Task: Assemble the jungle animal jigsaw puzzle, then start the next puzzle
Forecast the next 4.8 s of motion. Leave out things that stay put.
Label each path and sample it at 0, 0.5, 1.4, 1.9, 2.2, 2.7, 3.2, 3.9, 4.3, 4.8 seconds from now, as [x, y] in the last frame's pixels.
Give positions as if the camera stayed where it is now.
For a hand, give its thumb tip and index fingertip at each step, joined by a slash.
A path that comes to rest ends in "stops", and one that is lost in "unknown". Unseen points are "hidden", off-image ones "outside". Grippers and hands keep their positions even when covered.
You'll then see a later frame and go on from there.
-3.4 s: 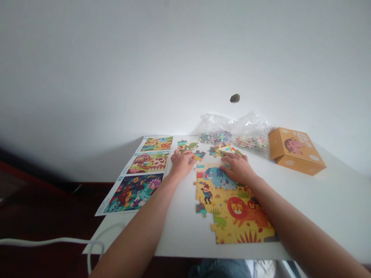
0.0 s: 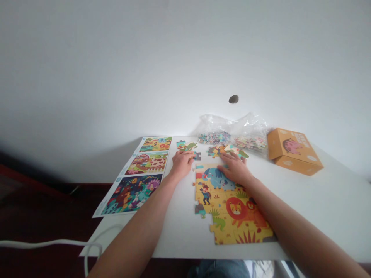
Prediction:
green and teal puzzle piece: [241, 154] [234, 155] [226, 160] [207, 157] [193, 150] [194, 151] [193, 151] stops
cream puzzle piece with green treetop: hidden hidden hidden hidden hidden [228, 154] [219, 155] [212, 159] [212, 161] [225, 155]
left hand: [192, 159]/[196, 157] [190, 158]/[194, 156] [207, 164]/[208, 149] [203, 158]/[204, 152] [191, 151]/[187, 149] [192, 151]/[189, 147] [195, 155]/[196, 146] [208, 163]/[208, 156] [209, 168]/[209, 151] [205, 162]/[205, 148]
right hand: [219, 166]/[219, 156] [235, 159]/[238, 154] [228, 151]/[231, 148] [228, 157]/[227, 153] [227, 158]/[229, 150] [231, 157]/[231, 152] [227, 152]/[228, 148] [220, 158]/[219, 153] [220, 158]/[219, 153] [230, 152]/[229, 148]

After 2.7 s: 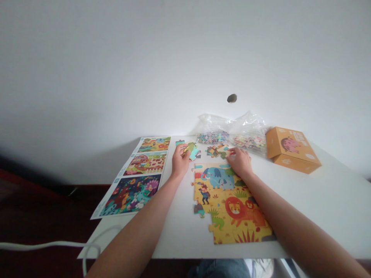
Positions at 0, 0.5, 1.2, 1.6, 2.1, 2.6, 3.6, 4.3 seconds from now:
cream puzzle piece with green treetop: [227, 153] [218, 154] [211, 158] [210, 161] [224, 154] [232, 153] hidden hidden
left hand: [191, 151]/[188, 146] [194, 155]/[195, 145] [207, 163]/[207, 156] [208, 167]/[208, 151] [204, 162]/[204, 148] [195, 161]/[194, 154] [190, 158]/[191, 154] [185, 156]/[185, 149]
right hand: [230, 156]/[230, 151] [226, 151]/[227, 147] [219, 157]/[217, 152] [219, 158]/[217, 153] [229, 152]/[228, 148] [240, 153]/[240, 149] [217, 163]/[216, 156] [220, 162]/[218, 158]

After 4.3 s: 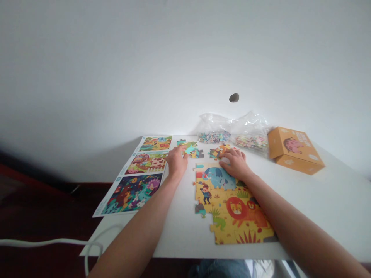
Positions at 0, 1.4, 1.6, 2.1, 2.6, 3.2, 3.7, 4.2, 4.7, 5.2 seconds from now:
partly assembled jungle puzzle: [231, 202] [231, 202] [231, 202] [231, 202] [231, 202] [231, 202] [231, 202] [231, 202] [232, 202] [228, 182]
green and teal puzzle piece: [190, 150] hidden hidden hidden [176, 152] stops
yellow-green crocodile puzzle piece: hidden hidden [182, 149] [185, 150] [206, 151] [212, 153] [212, 152] [212, 153] [238, 138] [220, 149]
left hand: [186, 155]/[186, 148] [190, 157]/[189, 151] [190, 157]/[189, 153] [184, 152]/[184, 144] [204, 156]/[200, 153] [205, 155]/[205, 151] [205, 156]/[205, 152] [204, 156]/[205, 151] [219, 207]/[229, 183] [215, 184]/[219, 168]
right hand: [221, 162]/[219, 157] [222, 162]/[220, 156] [222, 162]/[220, 156] [221, 162]/[220, 157] [214, 163]/[216, 145] [215, 161]/[217, 146] [216, 161]/[217, 145] [215, 162]/[217, 146] [236, 146]/[246, 138] [223, 158]/[227, 145]

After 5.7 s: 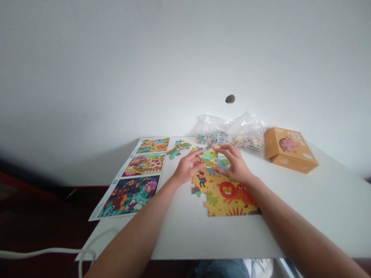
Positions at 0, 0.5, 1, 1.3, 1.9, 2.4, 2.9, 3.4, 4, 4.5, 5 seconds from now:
partly assembled jungle puzzle: [224, 183] [224, 183] [224, 183] [224, 183] [224, 183] [224, 183] [224, 183] [224, 183] [224, 183] [225, 187] [225, 198]
yellow-green crocodile puzzle piece: [210, 157] [199, 183] [203, 199] [203, 200] [202, 200] [202, 200] [202, 200] [202, 200] [202, 200] [204, 203] [201, 214]
left hand: [206, 165]/[205, 150] [197, 159]/[201, 157] [200, 176]/[204, 170] [198, 193]/[206, 173] [197, 192]/[205, 172] [197, 193]/[206, 171] [197, 195]/[206, 171] [197, 197]/[206, 173] [198, 195]/[205, 174] [201, 191]/[205, 177] [202, 186]/[206, 176]
right hand: [215, 169]/[215, 151] [205, 196]/[204, 175] [210, 218]/[206, 191] [209, 216]/[208, 193] [208, 219]/[209, 196] [208, 219]/[208, 196] [208, 220]/[208, 196] [222, 203]/[205, 203] [221, 204]/[205, 207] [218, 178]/[215, 169] [225, 163]/[223, 160]

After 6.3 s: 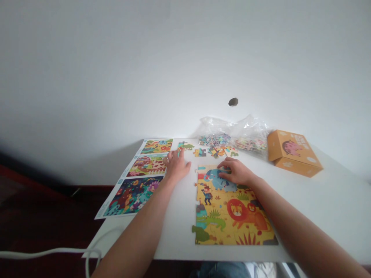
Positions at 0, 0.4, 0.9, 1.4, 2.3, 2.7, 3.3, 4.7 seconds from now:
green and teal puzzle piece: [179, 154] [185, 157] [187, 158] [189, 159] [189, 159] [190, 160] hidden [178, 157]
left hand: [190, 163]/[187, 150] [189, 161]/[187, 153] [191, 164]/[198, 157] [190, 162]/[190, 156] [191, 163]/[190, 155] [192, 163]/[190, 155] [195, 164]/[198, 156] [205, 173]/[210, 164]
right hand: [220, 174]/[218, 169] [221, 174]/[219, 169] [221, 174]/[218, 169] [221, 173]/[218, 169] [221, 173]/[218, 169] [221, 173]/[218, 169] [221, 173]/[218, 169] [218, 166]/[218, 156]

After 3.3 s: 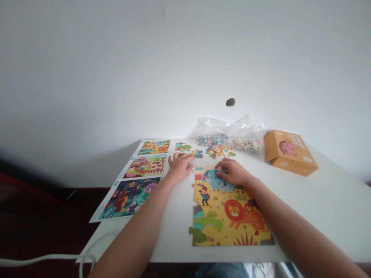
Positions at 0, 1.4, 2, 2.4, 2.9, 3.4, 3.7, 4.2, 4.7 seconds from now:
left hand: [192, 164]/[195, 157] [202, 174]/[208, 165] [206, 172]/[211, 162] [203, 169]/[206, 163] [202, 168]/[201, 161] [185, 162]/[195, 158] [184, 163]/[195, 161] [187, 164]/[196, 159] [182, 163]/[189, 156]
right hand: [218, 173]/[216, 169] [215, 167]/[216, 156] [214, 168]/[214, 157] [218, 165]/[220, 156] [219, 163]/[221, 154] [222, 160]/[225, 158] [222, 161]/[223, 157] [222, 162]/[222, 157] [245, 159]/[244, 150]

